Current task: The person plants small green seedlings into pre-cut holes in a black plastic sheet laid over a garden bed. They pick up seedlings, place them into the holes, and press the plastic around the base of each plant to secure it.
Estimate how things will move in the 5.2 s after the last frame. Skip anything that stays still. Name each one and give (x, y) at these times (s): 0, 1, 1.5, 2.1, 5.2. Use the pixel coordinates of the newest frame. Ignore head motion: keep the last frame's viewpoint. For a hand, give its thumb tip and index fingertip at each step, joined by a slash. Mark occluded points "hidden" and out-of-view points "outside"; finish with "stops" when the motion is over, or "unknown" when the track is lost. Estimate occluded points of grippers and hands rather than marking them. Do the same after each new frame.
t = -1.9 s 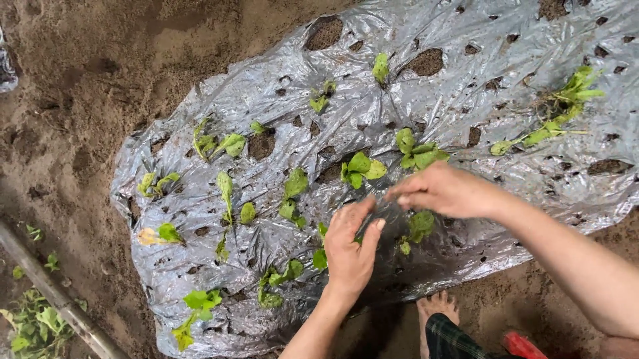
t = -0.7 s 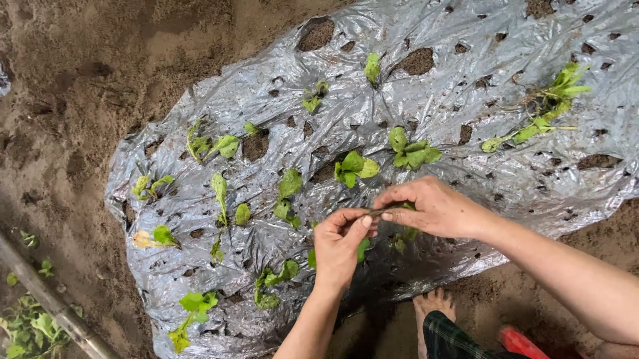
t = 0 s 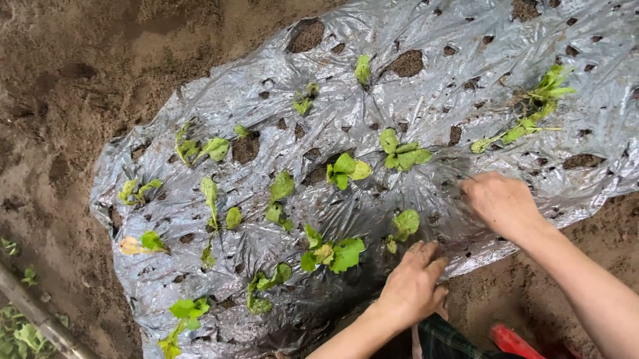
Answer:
small seedling with a yellowish leaf: (461, 194) (436, 218) (435, 219) (440, 228) (440, 228)
bunch of green seedlings: (22, 334) (22, 334) (22, 334) (22, 334) outside
left hand: (445, 291)/(445, 256) (422, 269)/(429, 252) (422, 269)/(429, 252) (433, 300)/(435, 264) outside
right hand: (490, 186)/(476, 198) (466, 221)/(438, 206) (449, 224)/(439, 216) (532, 119)/(543, 89) (369, 165)/(359, 147)

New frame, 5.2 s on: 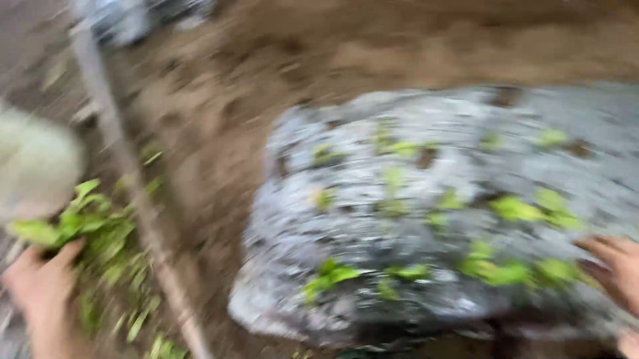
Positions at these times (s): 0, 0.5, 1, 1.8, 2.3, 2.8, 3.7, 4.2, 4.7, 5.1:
bunch of green seedlings: (62, 223) (482, 156) outside outside stops
left hand: (90, 238)/(79, 237) (501, 192)/(493, 179) outside outside outside outside (621, 354)/(620, 330) outside outside outside
right hand: (560, 254)/(556, 233) outside outside outside outside outside outside outside outside outside

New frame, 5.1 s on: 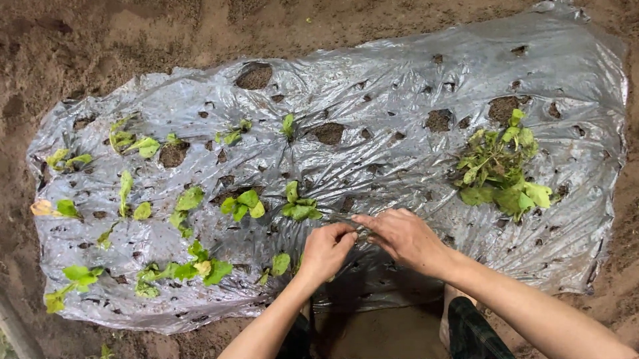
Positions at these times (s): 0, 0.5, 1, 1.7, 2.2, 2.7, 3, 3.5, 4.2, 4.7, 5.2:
bright green leafy seedling: (359, 229) (360, 235) (370, 159) (341, 126) (339, 125) (351, 129) stops
slender dull green seedling: hidden hidden hidden hidden hidden hidden hidden (510, 159) (512, 150) (415, 216) (366, 233)
left hand: (355, 236)/(357, 234) (355, 243)/(358, 239) (354, 242)/(349, 219) (349, 254)/(348, 232) (348, 257)/(349, 235) (358, 262)/(358, 240) (366, 262)/(366, 242) (370, 263)/(369, 241) (364, 263)/(363, 239) (365, 243)/(370, 232) (363, 240)/(364, 230)
right hand: (369, 239)/(359, 223) (367, 236)/(367, 234) (370, 152)/(374, 157) (348, 131)/(352, 133) (349, 128)/(352, 133) (458, 140)/(459, 120) (489, 176)/(505, 174) (508, 167)/(512, 160) (516, 154)/(515, 144) (415, 205)/(406, 208) (367, 239)/(366, 241)

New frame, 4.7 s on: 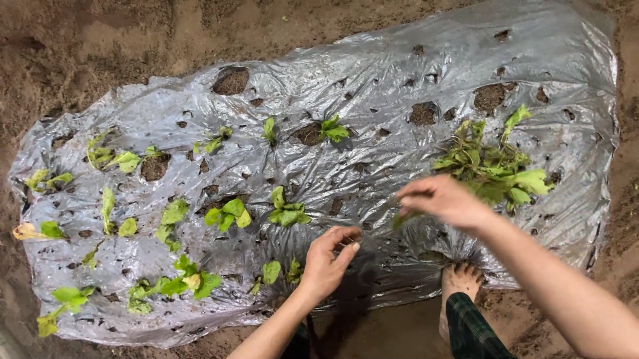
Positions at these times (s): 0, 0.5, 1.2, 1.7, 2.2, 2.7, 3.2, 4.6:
slender dull green seedling: (403, 213) (354, 234) (353, 241) (354, 238) (397, 159) (378, 190) (378, 191) hidden
left hand: (355, 244)/(360, 233) (352, 242)/(352, 232) (351, 245)/(351, 242) (348, 244)/(348, 240) (353, 267)/(350, 232) (352, 269)/(351, 238) (350, 270)/(351, 239) (418, 216)/(416, 199)
right hand: (402, 203)/(394, 206) (357, 240)/(356, 242) (352, 248)/(352, 244) (358, 235)/(355, 236) (378, 178)/(369, 179) (339, 205)/(349, 208) (340, 202)/(342, 204) (436, 211)/(433, 207)

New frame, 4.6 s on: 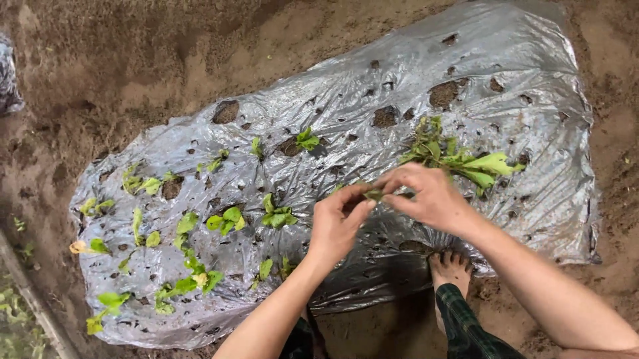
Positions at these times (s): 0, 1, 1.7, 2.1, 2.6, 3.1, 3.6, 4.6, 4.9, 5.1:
slender dull green seedling: hidden hidden hidden (352, 192) (352, 192) (352, 192) (352, 192) (353, 190) (321, 180) (316, 176)
seedling with a broad dull green leaf: (377, 193) (376, 197) (354, 193) (344, 205) (347, 229) (372, 224) (367, 221) (351, 221) stops
small thin-stemmed seedling: hidden hidden hidden hidden hidden hidden hidden hidden (489, 155) (452, 138)
left hand: (372, 204)/(370, 189) (360, 202)/(359, 198) (350, 202)/(349, 200) (345, 207)/(347, 206) (346, 287)/(338, 255) (350, 284)/(354, 264) (351, 284)/(351, 274) (334, 204)/(339, 183) (316, 197)/(307, 181) (319, 198)/(292, 176)
right hand: (388, 198)/(387, 195) (370, 226)/(354, 199) (362, 208)/(355, 185) (359, 211)/(354, 204) (353, 236)/(358, 239) (350, 245)/(351, 246) (344, 248)/(342, 246) (460, 170)/(464, 157) (480, 144)/(493, 149) (440, 128)/(455, 141)

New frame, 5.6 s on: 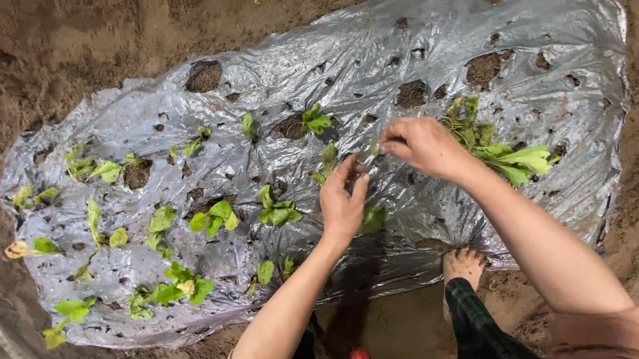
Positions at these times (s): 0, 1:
small thin-stemmed seedling: (377, 148) (379, 194)
left hand: (366, 179)/(357, 159) (373, 198)/(356, 162)
right hand: (385, 149)/(388, 148) (385, 193)/(377, 186)

